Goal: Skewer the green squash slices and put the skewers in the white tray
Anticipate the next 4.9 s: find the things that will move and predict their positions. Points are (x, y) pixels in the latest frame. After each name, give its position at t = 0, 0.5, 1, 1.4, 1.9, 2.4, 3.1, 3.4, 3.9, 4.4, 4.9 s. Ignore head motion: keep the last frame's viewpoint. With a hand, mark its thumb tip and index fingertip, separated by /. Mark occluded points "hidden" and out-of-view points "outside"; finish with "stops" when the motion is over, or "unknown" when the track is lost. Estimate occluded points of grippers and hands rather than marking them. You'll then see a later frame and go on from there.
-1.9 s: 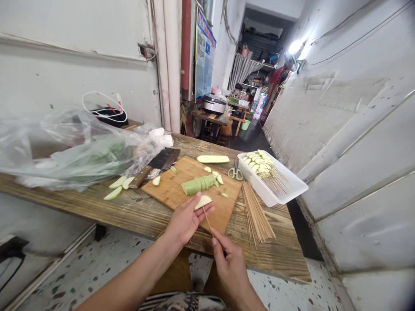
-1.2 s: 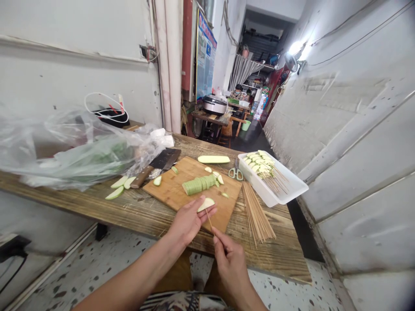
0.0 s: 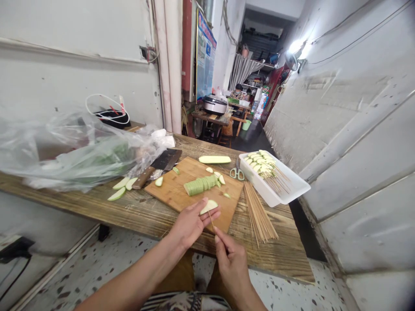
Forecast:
bamboo skewer: (213, 226) (217, 225) (209, 225) (210, 219) (223, 218) (224, 222) (209, 222) (207, 232) (207, 231) (207, 231) (206, 227)
half-moon green squash slice: (209, 206) (216, 214) (205, 206) (209, 209) (224, 215) (224, 219) (212, 230) (208, 234) (211, 241) (211, 239) (211, 237)
half-moon green squash slice: hidden hidden hidden hidden hidden (186, 188) (192, 188) (196, 196) stops
left hand: (208, 201)/(211, 202) (215, 206)/(217, 209) (205, 202)/(205, 203) (210, 203)/(212, 205) (179, 172)/(174, 171) (193, 193)/(186, 180) (186, 188)/(192, 181) (190, 192)/(199, 187) (191, 193)/(197, 189) (192, 193)/(197, 189) (192, 188)/(198, 187)
right hand: (217, 238)/(210, 227) (219, 230)/(212, 238) (214, 236)/(205, 241) (213, 227)/(205, 229) (226, 233)/(221, 230) (229, 237)/(222, 234) (218, 251)/(210, 248) (216, 257)/(206, 255) (219, 262)/(209, 260) (219, 261)/(208, 259) (218, 257)/(208, 253)

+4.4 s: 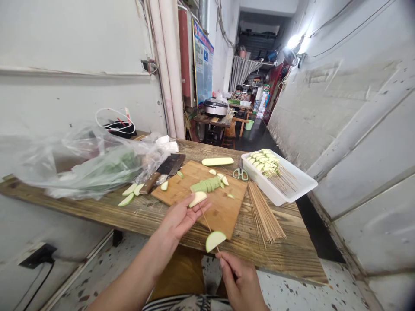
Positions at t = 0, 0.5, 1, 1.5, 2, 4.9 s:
half-moon green squash slice: (198, 199) (198, 197) (198, 198) (201, 200) (206, 202) hidden
left hand: (195, 196)/(200, 191) (195, 190)/(201, 189) (196, 192)/(200, 191) (200, 194)/(204, 192) (205, 196)/(208, 194) (195, 196)/(194, 185)
right hand: (223, 261)/(213, 260) (222, 257)/(213, 254) stops

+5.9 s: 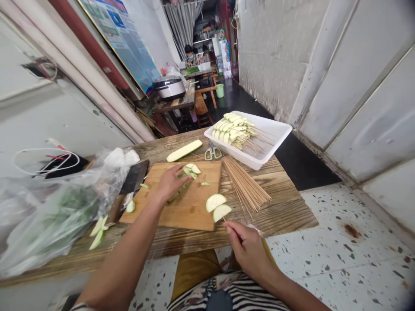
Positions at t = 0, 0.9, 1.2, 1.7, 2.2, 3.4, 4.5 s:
bamboo skewer: (219, 209) (183, 239) (182, 241) (183, 241) (182, 242) (180, 244) (183, 241)
half-moon green squash slice: (222, 212) (190, 245) stops
half-moon green squash slice: (215, 202) (180, 233) (179, 235) (179, 235) (178, 237) (176, 238) (178, 236)
left hand: (191, 176)/(186, 165) (154, 201)/(165, 193) (153, 203)/(159, 198) (153, 203)/(161, 197) (154, 202)/(162, 196) (150, 199)/(157, 196) (156, 199)/(162, 194)
right hand: (231, 229)/(221, 227) (201, 270)/(191, 263) (199, 272)/(190, 264) (200, 272)/(191, 264) (200, 274)/(189, 266) (198, 276)/(187, 267) (200, 272)/(190, 264)

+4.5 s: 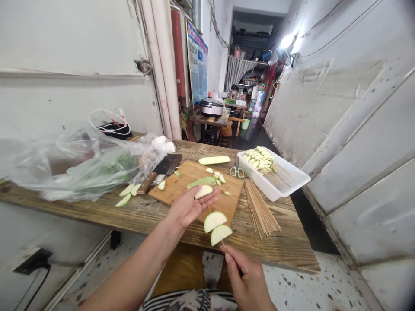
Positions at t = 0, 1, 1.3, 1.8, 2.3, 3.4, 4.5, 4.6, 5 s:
bamboo skewer: (217, 227) (219, 223) (220, 223) (221, 222) (220, 223) (220, 223) (230, 208) (229, 208) (227, 210)
half-moon green squash slice: (220, 234) (222, 230) (223, 229) (224, 229) (223, 229) (223, 229) (232, 214) (231, 215) (229, 217)
half-moon green squash slice: (215, 221) (217, 217) (218, 217) (219, 215) (219, 216) (219, 217) (230, 202) (229, 202) (225, 204)
half-moon green squash slice: (204, 191) (211, 195) (212, 195) (213, 195) (213, 197) (214, 200) (228, 191) (227, 191) (223, 193)
left hand: (203, 186)/(209, 185) (210, 189)/(216, 187) (212, 189)/(218, 188) (213, 190)/(219, 188) (212, 191)/(218, 190) (214, 193)/(220, 193) (226, 206)/(231, 201) (228, 207)/(233, 204) (232, 209)/(238, 211)
right hand: (228, 256)/(219, 248) (229, 251)/(219, 243) (229, 251)/(220, 242) (230, 249)/(220, 241) (229, 249)/(219, 241) (228, 250)/(218, 242) (235, 233)/(225, 233) (234, 233)/(225, 234) (232, 235)/(223, 240)

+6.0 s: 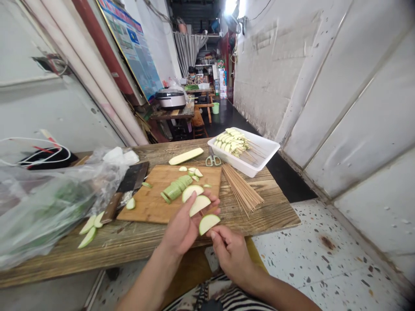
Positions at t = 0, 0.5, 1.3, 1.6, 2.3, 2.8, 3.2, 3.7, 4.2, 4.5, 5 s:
bamboo skewer: (204, 214) (205, 217) (208, 204) (201, 210) (197, 220) (199, 216) (196, 224) (197, 227) (218, 213) (228, 209) (226, 209)
half-moon green squash slice: (209, 224) (210, 225) (213, 211) (208, 219) (203, 228) (206, 226) (204, 233) (203, 233) (221, 219) (231, 214) (229, 214)
half-moon green squash slice: (200, 205) (201, 206) (200, 195) (195, 202) (192, 211) (198, 215) (195, 222) (194, 222) (215, 209) (226, 205) (223, 206)
half-moon green squash slice: (192, 192) (191, 194) (190, 184) (187, 191) (178, 200) (183, 195) (181, 203) (186, 209) (209, 199) (221, 196) (218, 197)
left hand: (197, 193)/(208, 193) (196, 194)/(208, 195) (205, 204)/(213, 198) (183, 196)/(197, 193) (186, 195)/(199, 201) (187, 198)/(207, 200) (172, 187)/(187, 190) (177, 193)/(194, 196) (171, 197)/(171, 192) (181, 182)/(181, 177) (193, 180)/(191, 176)
right hand: (213, 233)/(207, 242) (213, 232)/(208, 242) (221, 216)/(219, 224) (211, 227)/(209, 237) (209, 237)/(204, 251) (212, 236)/(208, 250) (210, 241)/(207, 257) (209, 241)/(207, 258) (225, 227)/(220, 234) (234, 221)/(229, 226) (232, 220)/(229, 228)

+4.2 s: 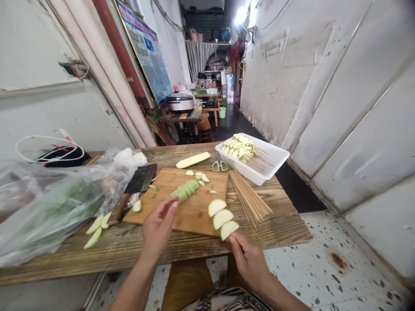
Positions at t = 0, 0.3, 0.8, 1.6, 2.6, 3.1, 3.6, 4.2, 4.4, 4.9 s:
bamboo skewer: (225, 223) (235, 219) stops
half-moon green squash slice: (229, 230) (238, 224) stops
half-moon green squash slice: (222, 219) (233, 214) stops
half-moon green squash slice: (217, 207) (228, 204) stops
left hand: (178, 203)/(179, 198) (189, 188)/(188, 182) (200, 185)/(198, 181) (199, 185)/(197, 177) (199, 187)/(199, 176) (200, 188)/(200, 179) stops
right hand: (233, 239)/(227, 246) (241, 233)/(236, 237) stops

